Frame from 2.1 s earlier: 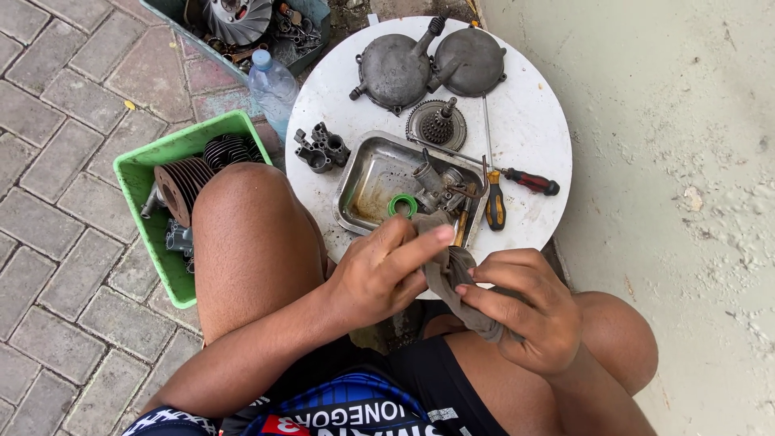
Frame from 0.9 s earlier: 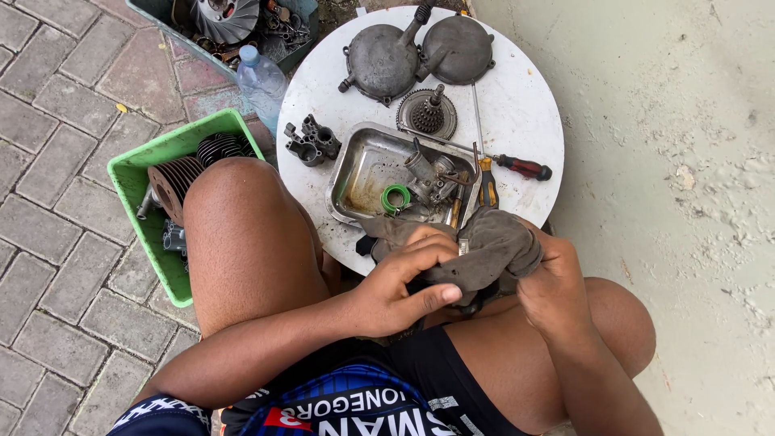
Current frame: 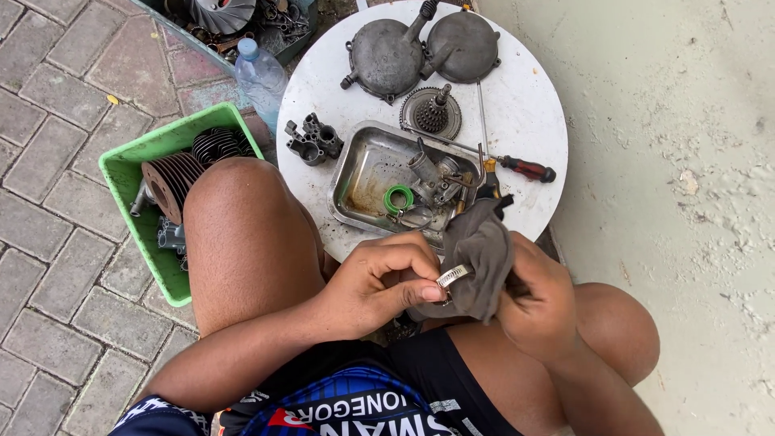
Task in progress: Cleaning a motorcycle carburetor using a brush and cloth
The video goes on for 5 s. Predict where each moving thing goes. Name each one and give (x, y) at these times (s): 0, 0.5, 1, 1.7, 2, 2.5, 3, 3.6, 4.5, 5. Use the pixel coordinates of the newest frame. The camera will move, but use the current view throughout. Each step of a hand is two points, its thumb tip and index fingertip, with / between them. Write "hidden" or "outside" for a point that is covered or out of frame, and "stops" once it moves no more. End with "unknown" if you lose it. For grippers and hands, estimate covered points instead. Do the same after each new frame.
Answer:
grey cloth rag: (478, 254) (453, 289) (460, 279) (484, 276) (452, 299) (446, 298) (464, 288) (469, 296) (470, 277) (453, 287)
small metal hose clamp: (451, 282) (448, 292) (476, 283) (438, 258) (443, 267) (452, 280) (459, 292) (480, 293) (426, 262) (435, 281)
left hand: (442, 291)/(438, 292) (448, 298)/(440, 300) (456, 309)/(452, 291) (429, 285)/(424, 282) (446, 281)/(437, 301) (442, 261)/(437, 291) (451, 323)/(443, 314) (457, 318)/(461, 302) (404, 269)/(399, 290) (441, 303)/(425, 306)
right hand: (467, 276)/(479, 248) (476, 259)/(473, 265) (478, 256)/(480, 265) (504, 259)/(513, 282) (462, 277)/(458, 278) (469, 266)/(461, 276) (453, 265)/(458, 286) (451, 282)/(452, 298) (444, 273)/(440, 265) (442, 275)/(455, 280)

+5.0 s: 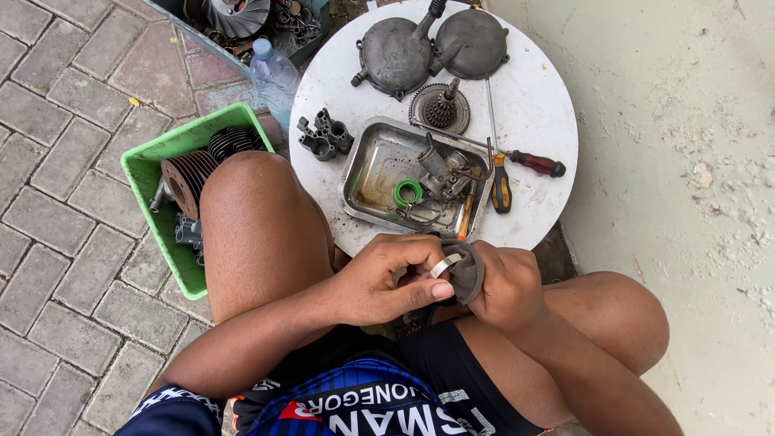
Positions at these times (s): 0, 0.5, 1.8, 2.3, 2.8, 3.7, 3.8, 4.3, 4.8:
grey cloth rag: (463, 274) (482, 263) (584, 259) (472, 284) (493, 278) (450, 283) (447, 284) (447, 292) (459, 287)
small metal hose clamp: (444, 266) (449, 274) (719, 226) (559, 243) (425, 257) (440, 265) (444, 257) (431, 311) (462, 279)
left hand: (450, 285)/(435, 289) (441, 251)/(434, 266) (463, 329)/(487, 317) (463, 286)/(452, 271) (413, 233)/(408, 263) (433, 250)/(439, 245) (432, 246)/(436, 245) (445, 284)/(435, 286) (445, 299)/(442, 290)
right hand: (452, 262)/(465, 268) (471, 264)/(465, 258) (733, 211)/(665, 233) (477, 273)/(479, 285) (499, 257)/(505, 285) (456, 262)/(462, 286) (452, 270)/(460, 292) (431, 293)/(441, 285) (469, 262)/(467, 280)

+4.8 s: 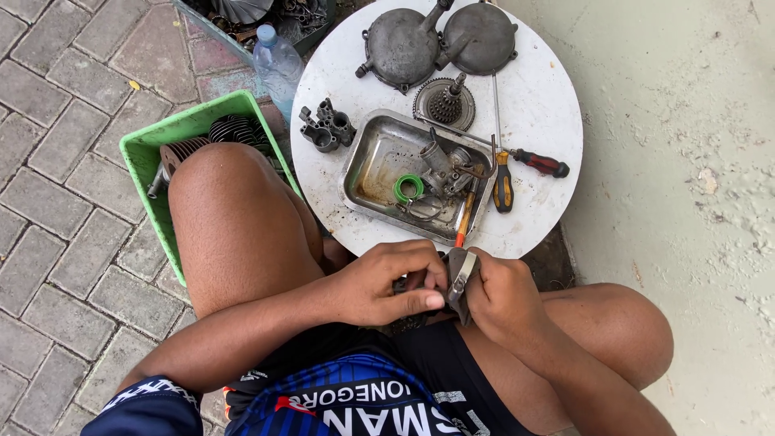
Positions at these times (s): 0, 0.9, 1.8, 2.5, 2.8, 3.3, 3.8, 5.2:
grey cloth rag: (458, 285) (436, 289) (455, 314) (455, 301) (470, 268) (486, 257) (489, 280) (457, 272)
small metal hose clamp: (461, 277) (417, 255) hidden (516, 196) stops
large thin metal hose clamp: (421, 206) (421, 206) hidden hidden (437, 239) (482, 228) (447, 276) (446, 248)
left hand: (443, 296)/(441, 288) (425, 259)/(424, 265) (528, 170)/(528, 161) (398, 190)/(409, 193) (427, 219)/(419, 221) (445, 235)/(447, 242) (448, 249)/(445, 251) (442, 223)/(430, 226)
right hand: (469, 260)/(465, 278) (444, 271)/(452, 281) (461, 305)/(492, 307) (489, 318)/(474, 272) (484, 255)/(469, 240) (482, 250)/(477, 242) (479, 258)/(472, 259) (467, 249)/(455, 262)

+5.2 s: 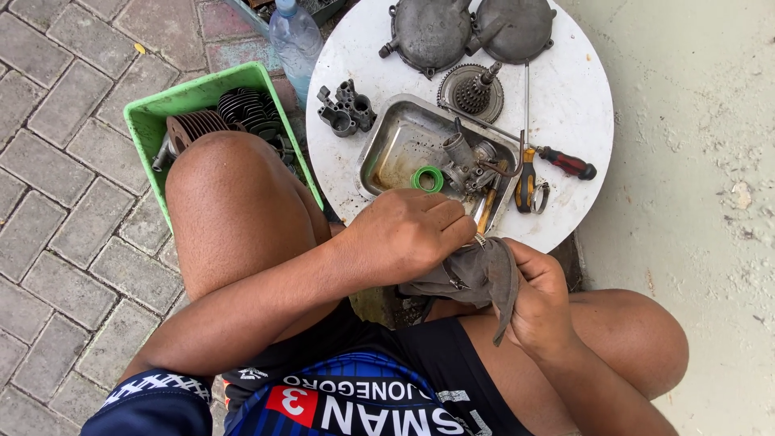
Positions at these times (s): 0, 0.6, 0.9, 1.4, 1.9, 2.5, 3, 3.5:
grey cloth rag: (478, 276) (479, 272) (528, 275) (493, 271) (498, 267) (505, 275) (529, 259) (473, 287)
large thin metal hose clamp: (470, 251) (482, 234) (481, 227) (497, 232) (493, 240) (502, 266) (497, 228) (471, 267)
left hand: (471, 226)/(457, 228) (465, 211)/(451, 232) (466, 204)/(460, 238) (471, 218)/(457, 230) (475, 223)/(455, 236) (493, 256)/(502, 238) (488, 217)/(487, 226) (502, 242)/(483, 246)
right hand: (492, 253)/(477, 265) (499, 262)/(481, 260) (518, 275)/(495, 245) (509, 258)/(501, 268) (521, 234)/(505, 260) (532, 236)/(524, 270) (523, 237)/(511, 241) (494, 248)/(493, 261)

